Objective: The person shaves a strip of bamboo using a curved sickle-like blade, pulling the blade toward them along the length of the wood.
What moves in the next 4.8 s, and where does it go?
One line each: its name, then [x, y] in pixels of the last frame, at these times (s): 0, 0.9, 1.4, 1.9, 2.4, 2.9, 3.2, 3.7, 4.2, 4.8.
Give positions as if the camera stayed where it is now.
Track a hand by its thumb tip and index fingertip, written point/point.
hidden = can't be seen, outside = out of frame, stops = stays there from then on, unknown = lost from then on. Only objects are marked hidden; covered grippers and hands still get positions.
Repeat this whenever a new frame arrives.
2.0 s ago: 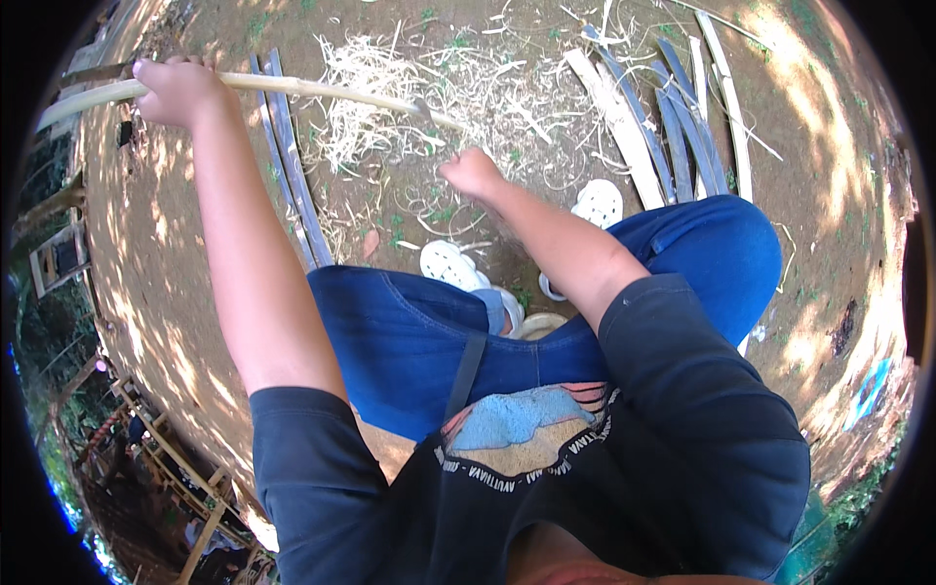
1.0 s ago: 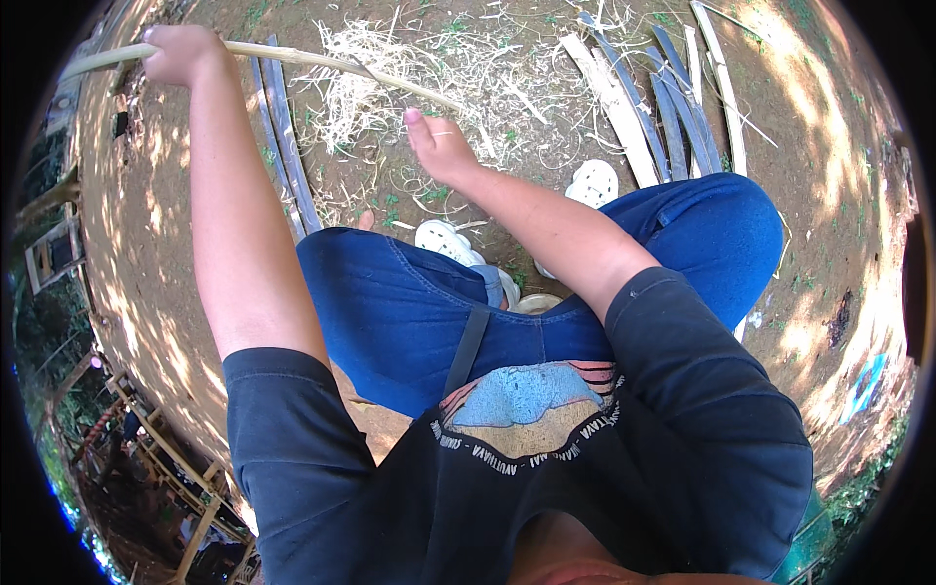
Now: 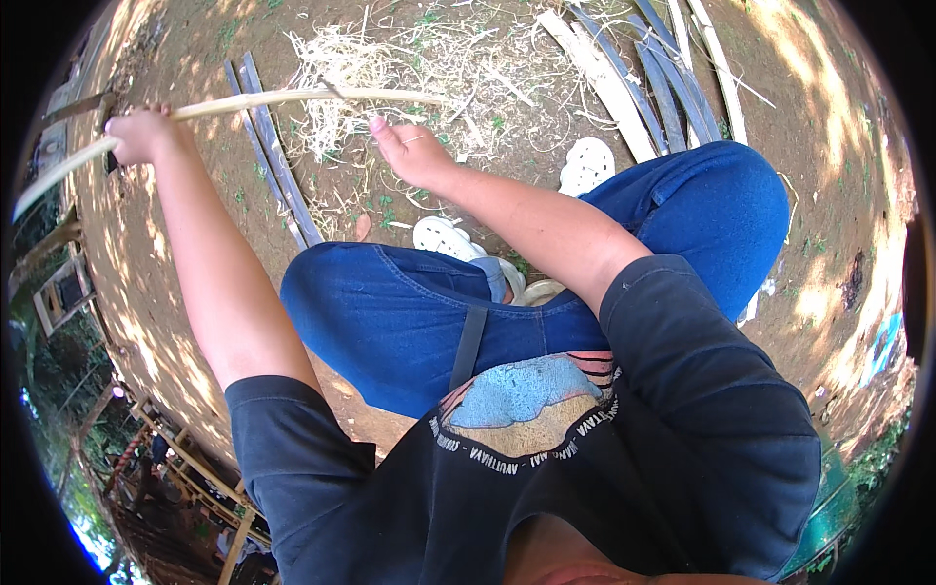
long pale bamboo strip: [227, 104] [222, 124] [218, 127] [215, 120] [221, 97] [220, 89] [223, 85] [226, 91] [228, 89] [227, 83]
curved sickle-like blade: [355, 111] [341, 113] [332, 120] [405, 108] [415, 95] [425, 100] [407, 108] [425, 110] [430, 110] [426, 101]
left hand: [112, 128]/[130, 120] [117, 157]/[131, 154] [117, 159]/[131, 154] [115, 146]/[128, 139] [114, 120]/[130, 115] [119, 103]/[138, 96] [119, 96]/[136, 91] [115, 97]/[132, 91] [116, 101]/[133, 94] [117, 89]/[132, 84]
right hand: [375, 122]/[395, 164] [361, 125]/[387, 172] [360, 140]/[385, 178] [417, 112]/[436, 153] [424, 107]/[436, 150] [433, 103]/[443, 152] [420, 123]/[441, 160] [431, 114]/[446, 154] [437, 121]/[462, 159] [433, 113]/[443, 152]

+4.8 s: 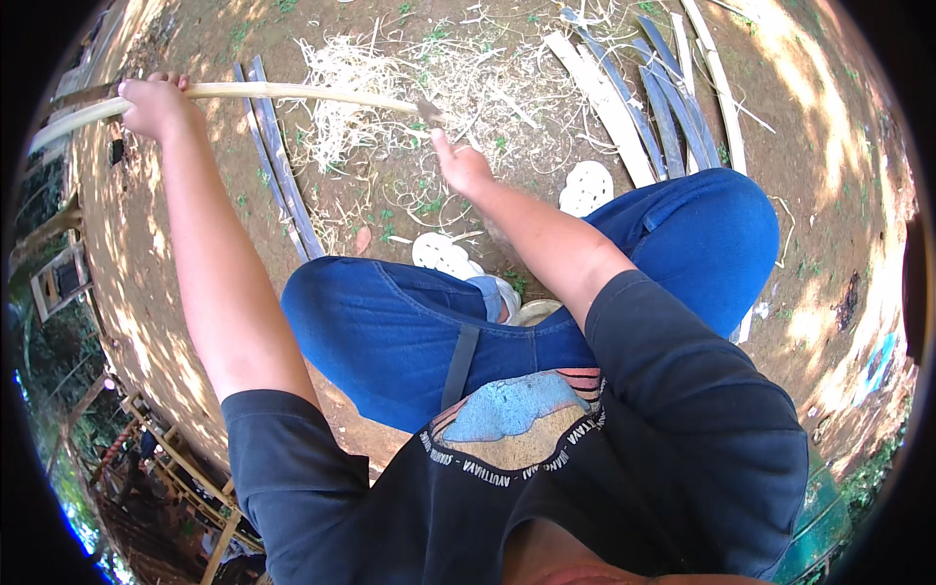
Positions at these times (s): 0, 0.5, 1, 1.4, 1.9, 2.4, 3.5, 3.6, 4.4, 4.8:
long pale bamboo strip: [237, 89] [244, 94] [206, 86] [110, 283] [105, 415] [98, 393] [128, 485] [129, 489] [118, 472] [113, 443]
curved sickle-like blade: [431, 118] [432, 117] [424, 109] [195, 254] [303, 147] [301, 144] [305, 176] [276, 213] [315, 168] [331, 148]
left hand: [128, 86]/[143, 83] [133, 92]/[142, 90] [223, 85]/[251, 77] [52, 416]/[58, 360] unknown
right hand: [437, 131]/[445, 170] [438, 126]/[458, 167] [435, 121]/[446, 166] [263, 268]/[331, 259] [350, 176]/[403, 225] [344, 175]/[395, 202] [340, 217]/[398, 258] [324, 255]/[387, 279] [356, 172]/[410, 217] [369, 158]/[420, 202]

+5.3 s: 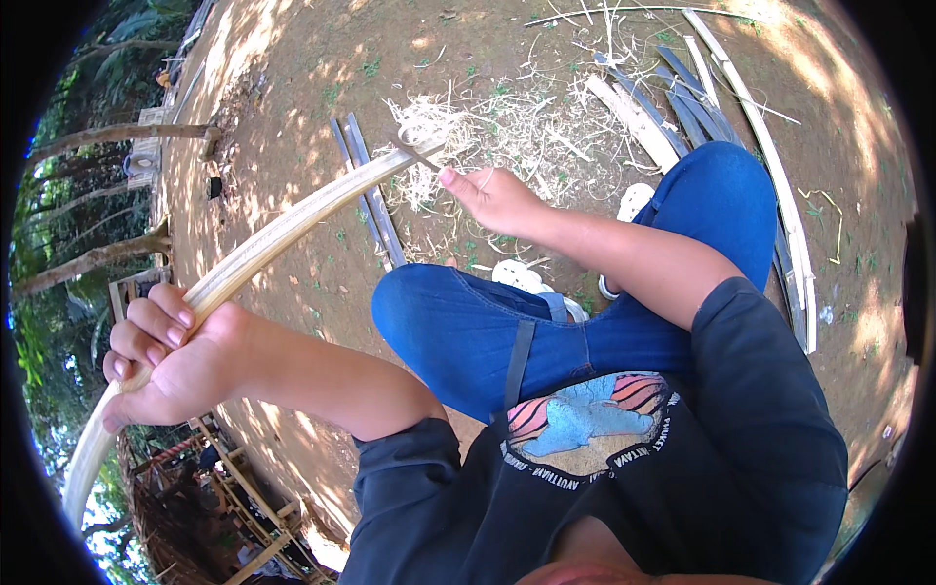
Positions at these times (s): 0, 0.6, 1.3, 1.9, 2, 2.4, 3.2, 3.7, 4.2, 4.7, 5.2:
long pale bamboo strip: [234, 271] [238, 263] [229, 270] [260, 287] [272, 272] [267, 266] [214, 325] [194, 366] [200, 360] [213, 360] [244, 334]
curved sickle-like blade: [420, 158] [357, 200] [396, 185] [409, 175] [341, 229] [339, 229] [354, 218] [430, 166] [473, 129] [377, 207] [312, 281]
left hand: [104, 442]/[120, 356] [102, 449]/[113, 376] [158, 408]/[157, 331] [176, 450]/[190, 378] [182, 435]/[202, 359] [174, 421]/[185, 347] [154, 446]/[156, 394] [150, 497]/[151, 452] [148, 517]/[149, 473] [190, 425]/[214, 355] [215, 408]/[243, 326]
right hand: [436, 181]/[469, 219] [424, 201]/[465, 235] [420, 198]/[461, 244] [428, 203]/[463, 245] [414, 231]/[451, 261] [410, 226]/[449, 256] [421, 212]/[465, 236] [457, 176]/[492, 199] [492, 133]/[523, 169] [417, 214]/[460, 249] [379, 315]/[439, 308]

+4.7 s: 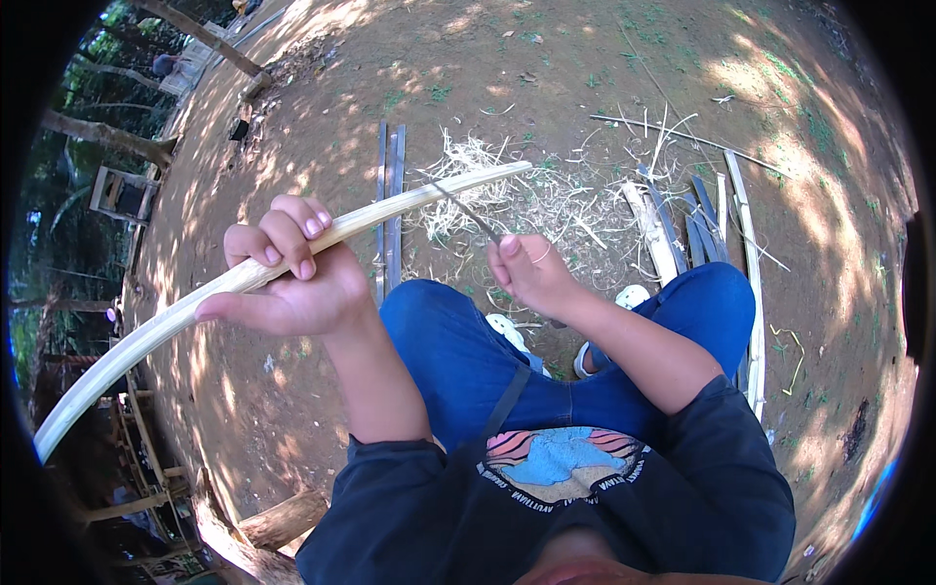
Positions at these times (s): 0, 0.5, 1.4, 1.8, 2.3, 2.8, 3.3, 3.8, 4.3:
long pale bamboo strip: [263, 268] [338, 255] [333, 243] [337, 243] [334, 241] [326, 229] [328, 239] [350, 211] [309, 221]
curved sickle-like blade: [468, 212] [406, 243] [477, 210] [494, 199] [409, 234] [503, 199] [495, 204] [449, 213] [505, 200]
left hand: [191, 327]/[267, 263] [264, 316]/[335, 247] [232, 337]/[301, 252] [211, 369]/[289, 268] [200, 383]/[269, 276] [158, 375]/[242, 266] [168, 383]/[246, 266] [177, 306]/[268, 232] [82, 361]/[144, 274]
right hand: [510, 232]/[514, 278] [479, 297]/[493, 318] [501, 231]/[504, 278] [506, 221]/[516, 275] [496, 255]/[500, 299] [518, 222]/[521, 272] [512, 220]/[520, 275] [494, 253]/[498, 294] [522, 225]/[532, 267]

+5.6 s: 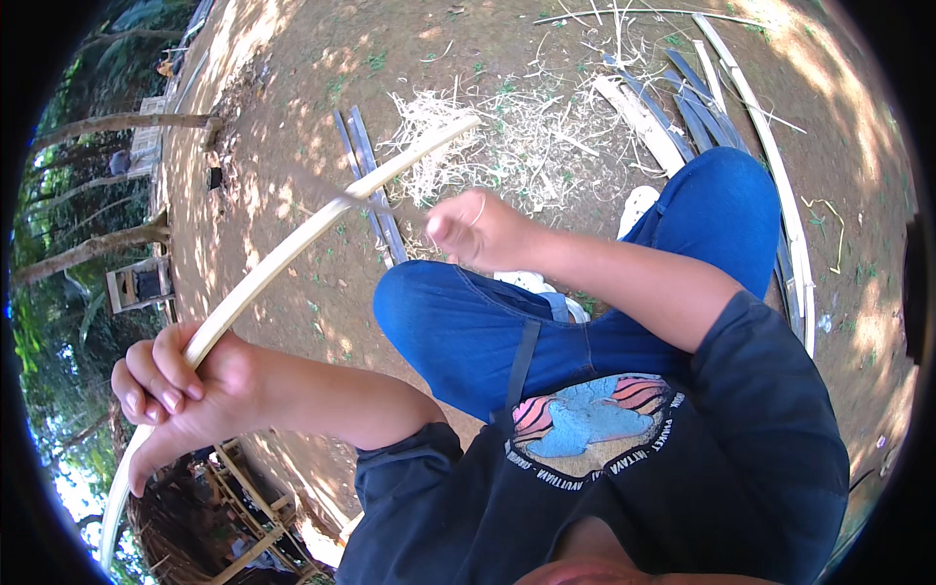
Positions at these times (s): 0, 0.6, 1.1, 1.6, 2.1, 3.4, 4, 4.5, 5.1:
long pale bamboo strip: [256, 279] [253, 295] [257, 305] [253, 325] [304, 312] [261, 320] [262, 322] [259, 304] [243, 339]
curved sickle-like blade: [369, 206] [395, 190] [464, 151] [416, 134] [353, 273] [386, 209] [379, 223] [393, 207] [444, 159]
left hand: [148, 504]/[155, 417] [154, 528]/[152, 446] [158, 566]/[144, 495] [176, 429]/[224, 406] [225, 453]/[274, 416] [158, 472]/[203, 452] [151, 454]/[193, 447] [140, 444]/[182, 439] [188, 509]/[195, 432]
right hand: [434, 208]/[459, 240] [441, 194]/[476, 234] [491, 161]/[515, 201] [462, 161]/[481, 212] [422, 275]/[457, 282] [439, 234]/[464, 256] [431, 234]/[464, 264] [451, 213]/[473, 240] [463, 172]/[486, 220]

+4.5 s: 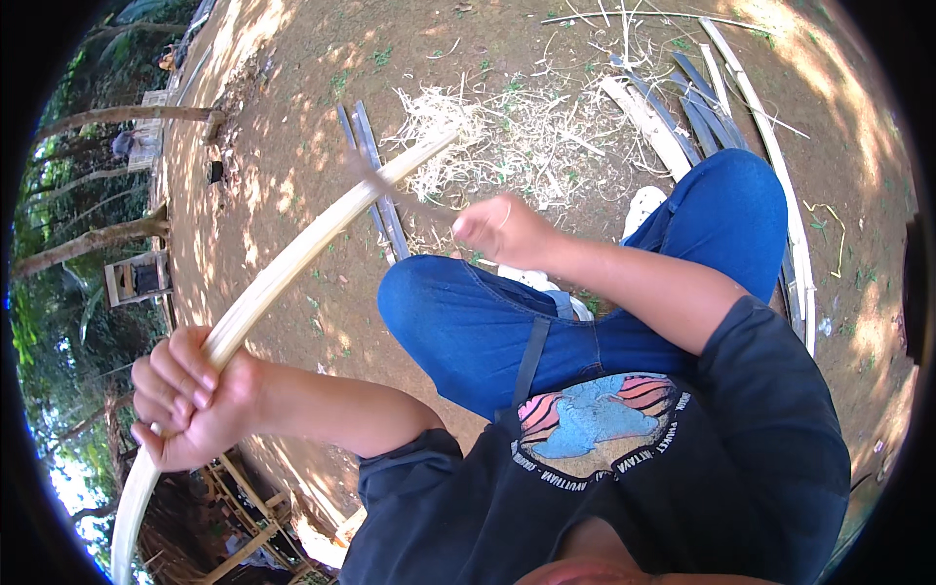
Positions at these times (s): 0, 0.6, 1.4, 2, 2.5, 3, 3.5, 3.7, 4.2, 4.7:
long pale bamboo strip: [263, 291] [246, 327] [267, 312] [263, 326] [262, 314] [271, 312] [240, 239] [251, 290] [345, 299] [296, 331]
curved sickle-like blade: [402, 197] [457, 150] [345, 280] [335, 293] [397, 213] [436, 190] [409, 240] [453, 192] [404, 217] [438, 171]
left hand: [134, 435]/[179, 431] [184, 506]/[193, 424] [189, 516]/[211, 418] [181, 533]/[197, 445] [178, 545]/[188, 458] [170, 554]/[182, 464] [171, 576]/[175, 518] [162, 541]/[184, 480] [300, 398]/[317, 384] [273, 496]/[292, 467]
right hand: [462, 205]/[481, 233] [476, 164]/[497, 213] [435, 274]/[462, 291] [420, 287]/[432, 298] [440, 221]/[467, 256] [454, 196]/[483, 244] [455, 231]/[488, 263] [471, 201]/[501, 248] [453, 246]/[488, 258] [455, 203]/[477, 212]

